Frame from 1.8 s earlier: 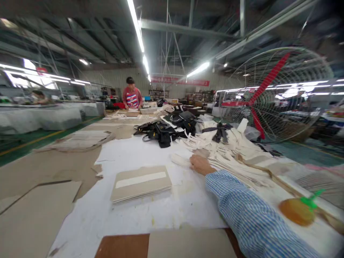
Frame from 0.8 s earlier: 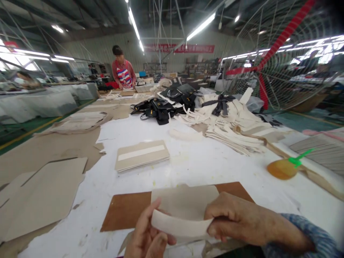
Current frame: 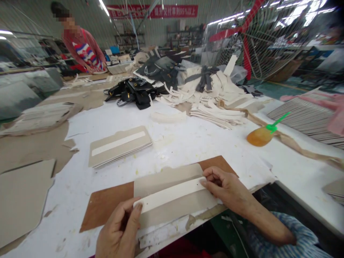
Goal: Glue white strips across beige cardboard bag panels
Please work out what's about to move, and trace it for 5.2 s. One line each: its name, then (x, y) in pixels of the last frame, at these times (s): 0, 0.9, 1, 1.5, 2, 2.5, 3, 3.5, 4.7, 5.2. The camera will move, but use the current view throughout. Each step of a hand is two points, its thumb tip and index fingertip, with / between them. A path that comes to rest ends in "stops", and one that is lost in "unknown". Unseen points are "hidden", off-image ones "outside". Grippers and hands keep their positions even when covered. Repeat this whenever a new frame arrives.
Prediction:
beige cardboard panel: (171, 195) (171, 195) (171, 195) (171, 195) (171, 195) (171, 195) (171, 195) (171, 195) (171, 195) (173, 202)
left hand: (140, 202)/(138, 201) (141, 199)/(140, 197) (141, 198)/(140, 196) (140, 198)/(140, 196) (136, 214)/(142, 206) (134, 204)/(139, 199) (136, 202)/(140, 198) (136, 203)/(138, 193) (148, 217)/(146, 200) (132, 232)/(124, 206)
right hand: (202, 181)/(203, 182) (201, 181)/(202, 181) (201, 181)/(202, 181) (201, 182)/(202, 182) (200, 184)/(201, 188) (199, 185)/(201, 189) (202, 185)/(203, 187) (202, 186)/(203, 185) (212, 195)/(197, 184) unknown

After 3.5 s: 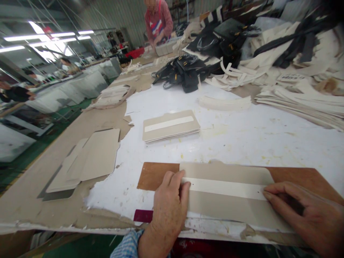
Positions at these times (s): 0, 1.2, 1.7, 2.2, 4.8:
white strip: (223, 188) (224, 186) (229, 196) (196, 162) (168, 124)
beige cardboard panel: (226, 191) (226, 191) (229, 198) (199, 167) (169, 126)
beige cardboard panel: (99, 153) (99, 153) (99, 153) (99, 153) (80, 154)
left hand: (183, 183)/(185, 174) (198, 201)/(195, 184) (179, 206)/(175, 182) (146, 176)/(144, 161) (52, 154)/(53, 159)
right hand: (267, 194)/(265, 194) (294, 214)/(265, 190) unknown

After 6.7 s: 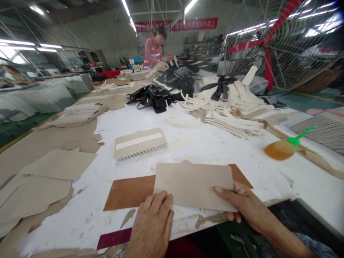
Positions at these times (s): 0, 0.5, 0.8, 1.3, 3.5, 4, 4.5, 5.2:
beige cardboard panel: (195, 186) (207, 201) (191, 190) (187, 198) (182, 195) stops
glue bottle with green nozzle: (282, 149) (282, 149) (282, 149) (282, 149) hidden (257, 188) (257, 191) (256, 194)
left hand: (168, 211)/(173, 196) (167, 216)/(170, 205) (172, 229)/(170, 210) (178, 235)/(171, 211) (202, 248)/(192, 207) (199, 240)/(193, 208) (190, 239)/(193, 207) (189, 236)/(193, 206)
right hand: (213, 186)/(213, 194) (227, 209)/(229, 228) (206, 198)/(228, 219) (204, 204)/(222, 218) unknown

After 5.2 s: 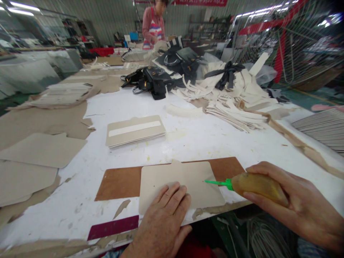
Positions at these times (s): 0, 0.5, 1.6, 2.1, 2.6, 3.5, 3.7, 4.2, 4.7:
glue bottle with green nozzle: (256, 188) (249, 186) (254, 187) (256, 191) (252, 185) (227, 179) (204, 182) (190, 184) (192, 187)
left hand: (185, 227)/(191, 198) (188, 226)/(191, 198) (186, 226)/(191, 198) (185, 226)/(191, 198) (185, 227)/(191, 199) (195, 232)/(188, 203) stops
right hand: (244, 191)/(245, 178) (237, 190)/(237, 177) (241, 191)/(243, 175) (243, 196)/(244, 179) (238, 189)/(242, 173) (212, 185)/(216, 170) (192, 185)/(194, 174) (180, 188)/(180, 178) (180, 192)/(181, 182)

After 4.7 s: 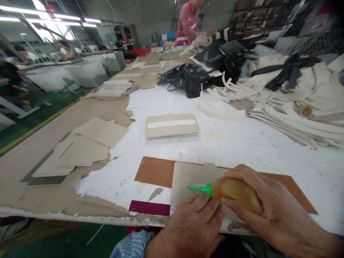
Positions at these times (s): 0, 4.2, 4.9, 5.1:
glue bottle with green nozzle: (234, 193) outside stops
white strip: hidden (231, 202) (215, 185) (215, 184)
left hand: (230, 240)/(224, 208) (198, 188)/(188, 197) (187, 179)/(178, 181) (186, 177)/(178, 179)
right hand: (224, 194)/(225, 184) (278, 209)/(267, 213) (255, 189)/(256, 190) (255, 188)/(257, 188)

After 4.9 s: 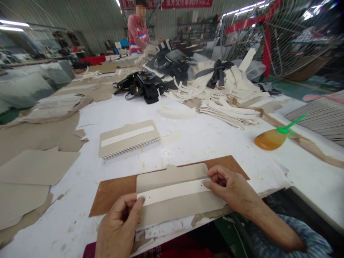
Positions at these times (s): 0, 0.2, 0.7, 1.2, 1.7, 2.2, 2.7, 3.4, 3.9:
left hand: (143, 197)/(140, 200) (142, 195)/(140, 198) (143, 195)/(142, 197) (144, 195)/(142, 196) (143, 195)/(141, 196) (143, 221)/(149, 217) (139, 198)/(141, 205) (139, 197)/(142, 204) (137, 204)/(148, 197)
right hand: (205, 181)/(209, 180) (205, 180)/(209, 178) (206, 180)/(209, 177) (207, 181)/(209, 179) (207, 182)/(211, 183) (205, 184)/(209, 186) (206, 185)/(210, 186) (207, 183)/(209, 187) (204, 186)/(206, 188)

